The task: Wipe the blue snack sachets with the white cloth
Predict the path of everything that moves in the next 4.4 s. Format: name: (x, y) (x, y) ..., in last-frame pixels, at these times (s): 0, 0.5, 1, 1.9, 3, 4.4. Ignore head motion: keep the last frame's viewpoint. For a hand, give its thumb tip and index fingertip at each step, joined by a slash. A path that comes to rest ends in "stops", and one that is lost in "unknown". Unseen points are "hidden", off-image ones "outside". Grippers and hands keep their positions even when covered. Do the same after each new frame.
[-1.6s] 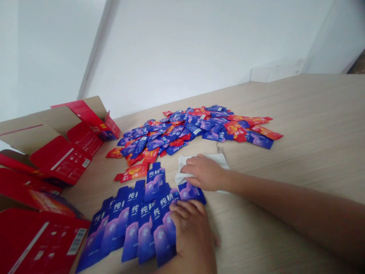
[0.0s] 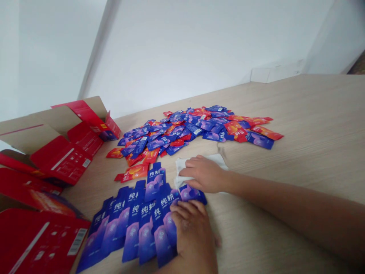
white cloth: (201, 171) (205, 168) (206, 168) (205, 169) (207, 167) (203, 174)
left hand: (205, 231)/(189, 204) (203, 229)/(189, 204) (203, 226)/(189, 204) (206, 231)/(189, 204) (202, 226)/(189, 204) (199, 222)/(189, 204)
right hand: (187, 185)/(182, 178) (189, 176)/(185, 171) (190, 176)/(186, 170) (189, 181)/(187, 176) (191, 177)/(189, 174) (189, 190)/(187, 185)

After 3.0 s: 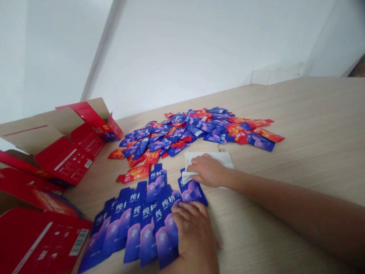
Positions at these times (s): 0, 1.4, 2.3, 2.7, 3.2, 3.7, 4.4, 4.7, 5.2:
white cloth: (208, 168) (204, 175) (202, 177) (206, 171) (206, 170) (207, 168) (202, 174) (208, 167) (209, 166)
left hand: (203, 228)/(190, 205) (200, 224)/(190, 205) (204, 231)/(190, 206) (203, 230)/(190, 205) (200, 220)/(189, 205) (202, 225)/(189, 206) (202, 222)/(189, 206) (203, 226)/(189, 205) (203, 234)/(190, 205)
right hand: (192, 178)/(190, 175) (190, 191)/(188, 186) (190, 198)/(188, 193) (193, 187)/(191, 183) (193, 185)/(192, 181) (194, 181)/(192, 178) (190, 192)/(188, 186) (194, 180)/(193, 177) (194, 177)/(193, 174)

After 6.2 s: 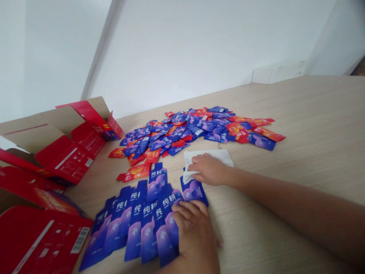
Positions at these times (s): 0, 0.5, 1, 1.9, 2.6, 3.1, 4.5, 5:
white cloth: (208, 166) (206, 170) (204, 170) (203, 173) (203, 172) (201, 176) (208, 167) (207, 167)
left hand: (207, 233)/(190, 204) (204, 221)/(190, 204) (202, 223)/(190, 204) (200, 219)/(190, 205) (202, 227)/(191, 204) stops
right hand: (194, 178)/(192, 175) (192, 183)/(190, 179) (191, 186)/(189, 182) (191, 190)/(188, 185) (191, 188)/(188, 184) (192, 197)/(188, 194) (193, 179)/(192, 175) (192, 180)/(191, 176)

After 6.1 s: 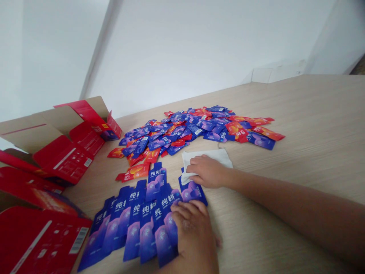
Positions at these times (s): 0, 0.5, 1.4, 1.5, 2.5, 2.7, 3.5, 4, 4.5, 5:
white cloth: (206, 167) (202, 171) (202, 175) (205, 170) (203, 172) (207, 169) (201, 174) stops
left hand: (203, 226)/(189, 205) (202, 225)/(189, 205) (204, 227)/(189, 205) (205, 229)/(190, 204) (202, 221)/(189, 205) (200, 217)/(188, 205) (202, 223)/(189, 205) (199, 221)/(189, 206) (203, 226)/(190, 204) (202, 226)/(189, 204)
right hand: (192, 179)/(191, 176) (190, 189)/(188, 184) (191, 194)/(189, 189) (191, 184)/(191, 180) (190, 189)/(189, 184) (191, 183)/(191, 179) (189, 192)/(187, 187) (189, 193)/(187, 187) (188, 196)/(184, 191) (188, 193)/(186, 188)

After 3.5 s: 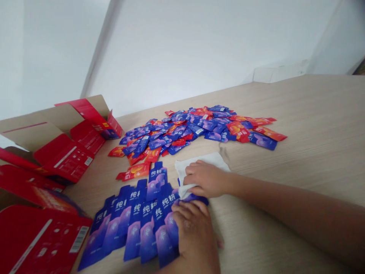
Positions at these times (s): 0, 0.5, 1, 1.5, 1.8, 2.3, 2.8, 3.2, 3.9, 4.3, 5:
left hand: (203, 223)/(189, 205) (199, 221)/(189, 206) (204, 226)/(191, 204) (203, 227)/(190, 204) (205, 228)/(190, 205) (204, 223)/(190, 205) (204, 223)/(190, 205) (205, 226)/(190, 205) (208, 234)/(191, 205) (203, 227)/(190, 205) (201, 219)/(191, 205)
right hand: (190, 192)/(188, 186) (190, 193)/(188, 187) (189, 196)/(185, 191) (189, 193)/(187, 188) (190, 191)/(188, 186) (191, 192)/(187, 187) (191, 190)/(188, 185) (192, 184)/(190, 181) (191, 197)/(188, 191) (192, 185)/(190, 180) (191, 195)/(187, 189)

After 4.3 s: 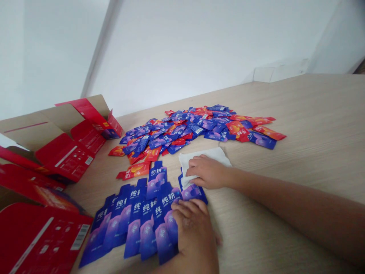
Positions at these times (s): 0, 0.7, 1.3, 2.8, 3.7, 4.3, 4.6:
left hand: (202, 226)/(189, 203) (201, 217)/(190, 204) (205, 225)/(190, 204) (201, 221)/(189, 204) (203, 224)/(189, 203) (202, 224)/(189, 203) (201, 221)/(189, 204)
right hand: (191, 183)/(190, 179) (190, 194)/(187, 188) (190, 195)/(187, 189) (190, 186)/(190, 180) (189, 187)/(189, 182) (191, 184)/(190, 178) (190, 193)/(188, 186)

